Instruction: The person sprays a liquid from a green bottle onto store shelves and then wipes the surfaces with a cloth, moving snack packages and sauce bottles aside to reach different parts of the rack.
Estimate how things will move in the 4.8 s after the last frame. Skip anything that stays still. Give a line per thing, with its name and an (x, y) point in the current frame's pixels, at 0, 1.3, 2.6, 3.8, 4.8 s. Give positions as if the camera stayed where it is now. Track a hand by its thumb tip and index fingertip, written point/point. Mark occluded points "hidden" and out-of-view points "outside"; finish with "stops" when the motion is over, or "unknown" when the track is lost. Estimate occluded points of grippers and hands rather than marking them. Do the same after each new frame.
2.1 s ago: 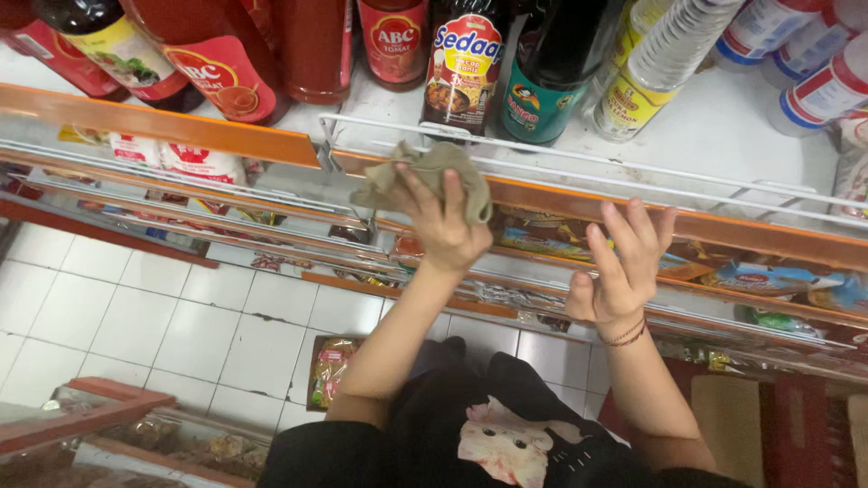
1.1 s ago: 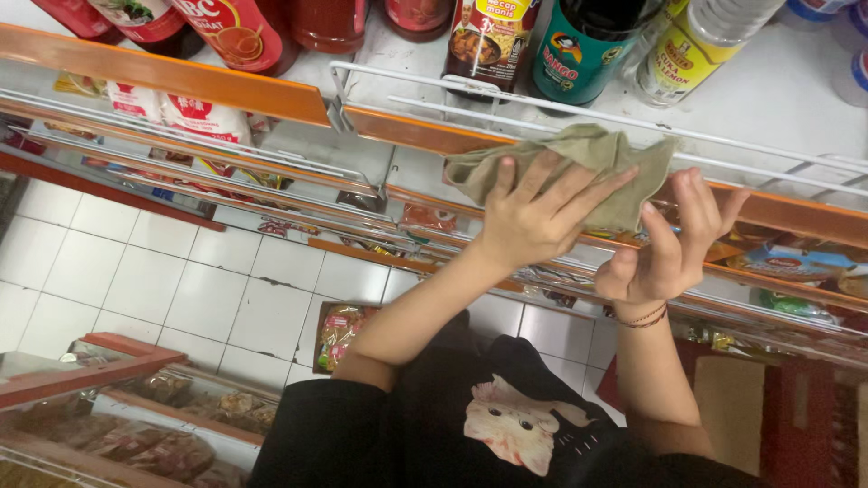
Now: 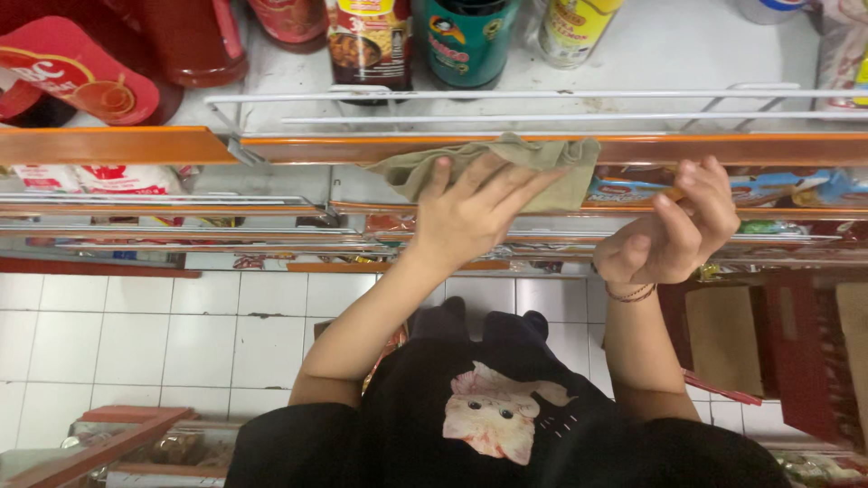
olive-green cloth: (495, 172) outside (296, 153) (249, 175) (346, 162)
left hand: (502, 183)/(554, 158) outside (364, 190)/(305, 142) (281, 186)/(247, 147) (412, 178)/(371, 144)
right hand: (644, 242)/(654, 199) outside (543, 194)/(541, 149) (562, 222)/(552, 190) (586, 210)/(582, 188)

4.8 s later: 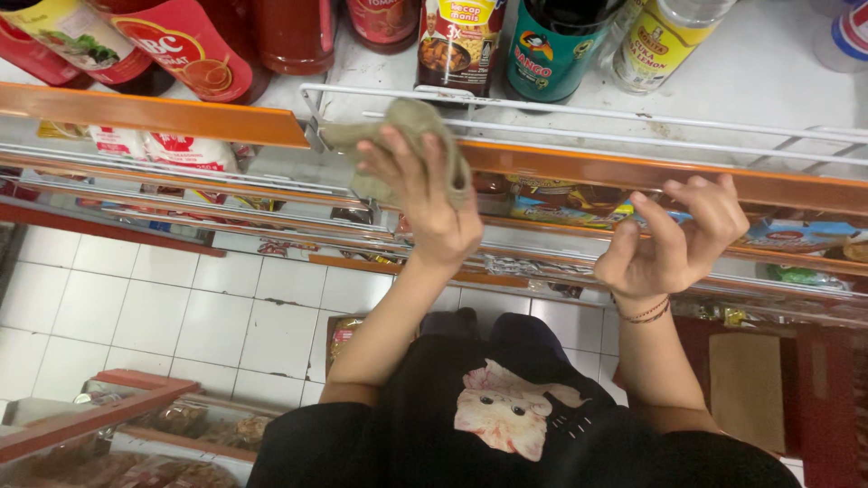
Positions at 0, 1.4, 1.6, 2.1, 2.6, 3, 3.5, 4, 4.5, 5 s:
olive-green cloth: (401, 153) (859, 164) outside outside outside outside outside outside outside outside
left hand: (461, 175)/(429, 138) (865, 176)/outside outside outside outside outside outside outside outside outside
right hand: (632, 223)/(632, 200) outside outside outside outside outside outside outside outside outside

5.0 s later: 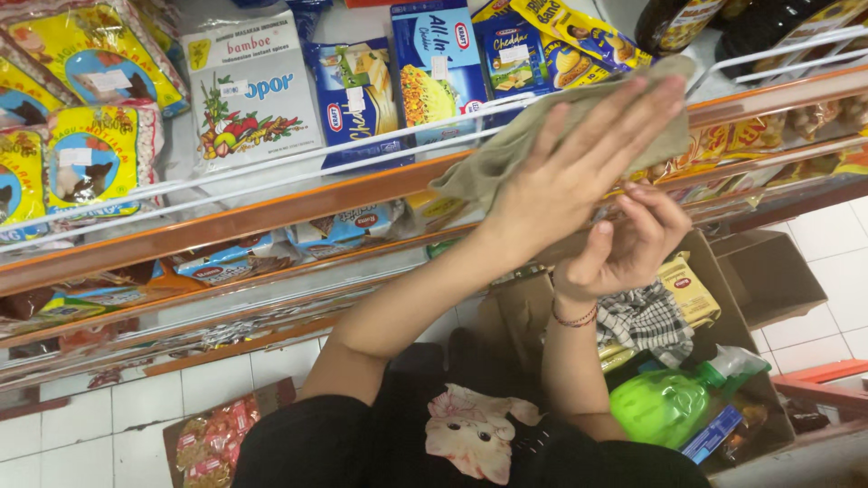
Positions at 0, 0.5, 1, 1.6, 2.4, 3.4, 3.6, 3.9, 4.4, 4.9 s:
olive-green cloth: (576, 136) (338, 194) (376, 204) (571, 180) (473, 160) (355, 211) (302, 208) (475, 178) (188, 265) (253, 245)
left hand: (599, 153)/(655, 106) (377, 210)/(390, 153) (427, 223)/(429, 172) (627, 203)/(627, 141) (496, 173)/(530, 128) (380, 208)/(394, 159) (363, 208)/(333, 175) (496, 188)/(539, 154) (233, 261)/(211, 228) (285, 250)/(269, 217)
right hand: (608, 221)/(623, 198) (525, 181)/(539, 136) (534, 204)/(534, 173) (634, 217)/(656, 187) (698, 211)/(797, 188) (618, 212)/(668, 175) (594, 216)/(628, 180) (565, 226)/(596, 193) (453, 257)/(470, 226) (371, 277)/(376, 248)

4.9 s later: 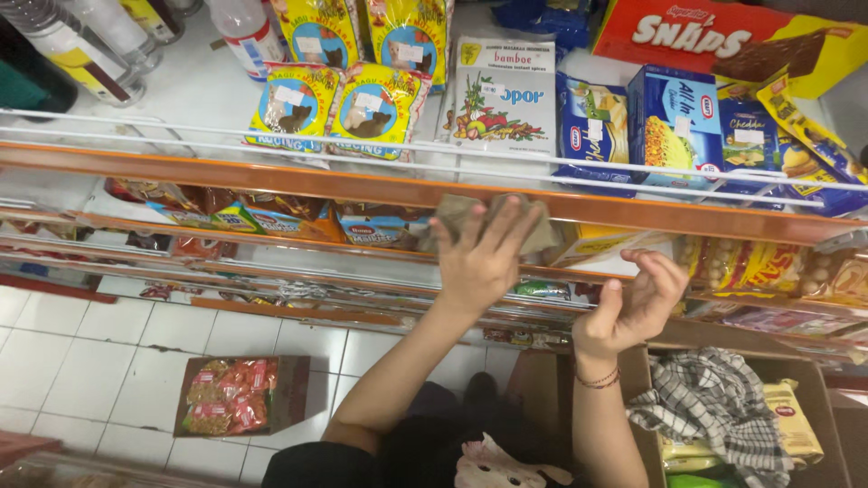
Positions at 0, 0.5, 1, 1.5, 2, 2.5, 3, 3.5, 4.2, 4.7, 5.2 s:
olive-green cloth: (491, 224) (428, 183) (605, 199) (732, 204) (747, 218) (495, 201) (402, 207) (172, 166) (317, 198) (279, 195) (481, 229)
left hand: (506, 236)/(528, 204) (482, 189)/(484, 142) (646, 217)/(723, 195) (774, 234)/outside (791, 247)/outside (527, 210)/(583, 192) (429, 220)/(473, 189) (241, 176)/(178, 130) (356, 218)/(376, 183) (311, 207)/(340, 185) (508, 239)/(565, 226)
right hand: (614, 281)/(641, 257) (613, 259)/(643, 236) (729, 279)/(773, 260) (830, 293)/outside (835, 290)/outside (682, 257)/(715, 238) (508, 263)/(535, 245) (376, 238)/(368, 201) (360, 263)/(375, 212) (423, 278)/(453, 247) (585, 304)/(623, 277)

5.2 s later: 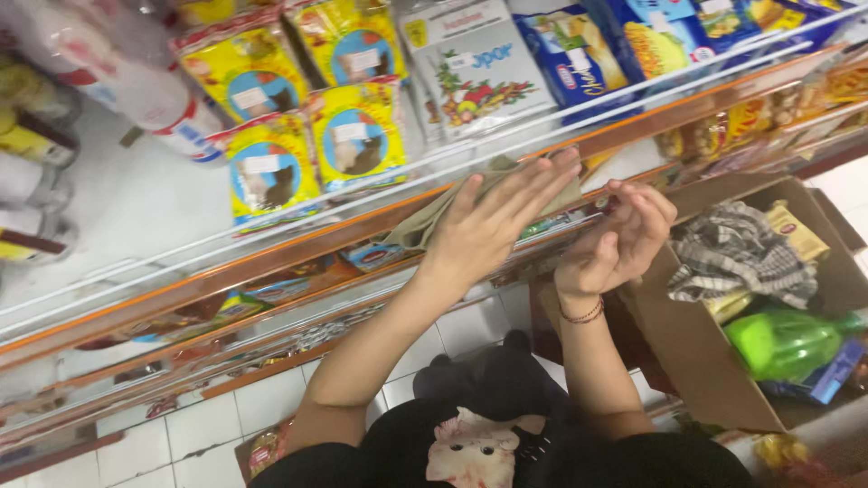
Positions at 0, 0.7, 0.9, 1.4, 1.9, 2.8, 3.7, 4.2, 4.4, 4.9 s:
olive-green cloth: (481, 201) (856, 108) outside (571, 248) (580, 180) (587, 189) (413, 228) (291, 288) (240, 349) (339, 290)
left hand: (509, 201)/(565, 168) outside outside (590, 268)/(576, 248) (584, 188)/(611, 166) (588, 192)/(616, 168) (454, 238)/(416, 223) (301, 279)/(242, 293) (234, 348)/(196, 353) (364, 288)/(337, 278)
right hand: (611, 235)/(638, 196) outside outside (746, 236)/(745, 215) (732, 219)/(728, 199) (700, 198)/(697, 182) (535, 243)/(530, 230) (401, 296)/(393, 283) (359, 312)/(354, 301) (313, 326)/(309, 314)

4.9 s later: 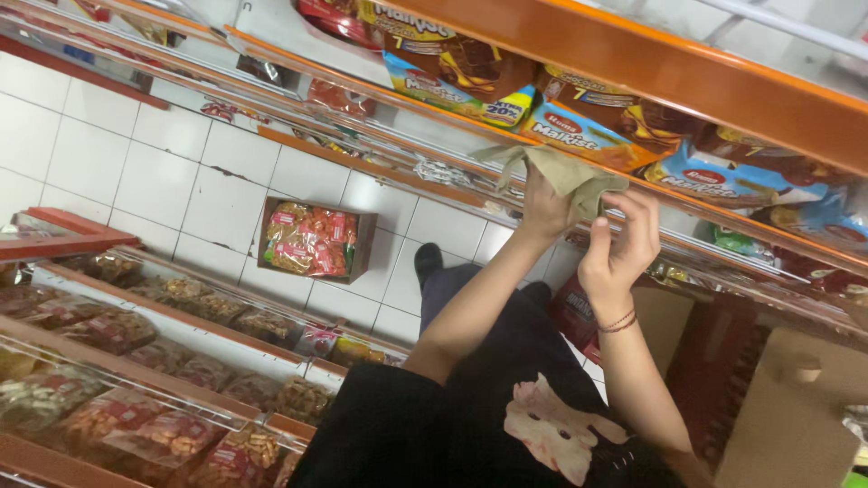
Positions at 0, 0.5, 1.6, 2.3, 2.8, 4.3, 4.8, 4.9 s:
olive-green cloth: (559, 176) (286, 78) (221, 116) (225, 103) (222, 113) (567, 179) (780, 232) (814, 241)
left hand: (583, 189)/(576, 163) (320, 88)/(282, 76) (263, 140)/(244, 105) (264, 144)/(263, 113) (236, 155)/(236, 114) (592, 207)/(623, 167) (794, 260)/(846, 224) (828, 270)/outside
right hand: (599, 213)/(605, 198) (479, 211)/(479, 196) (334, 175)/(340, 122) (332, 178)/(318, 140) (334, 181)/(327, 152) (651, 238)/(680, 220) (829, 303)/(867, 292) (853, 313)/outside

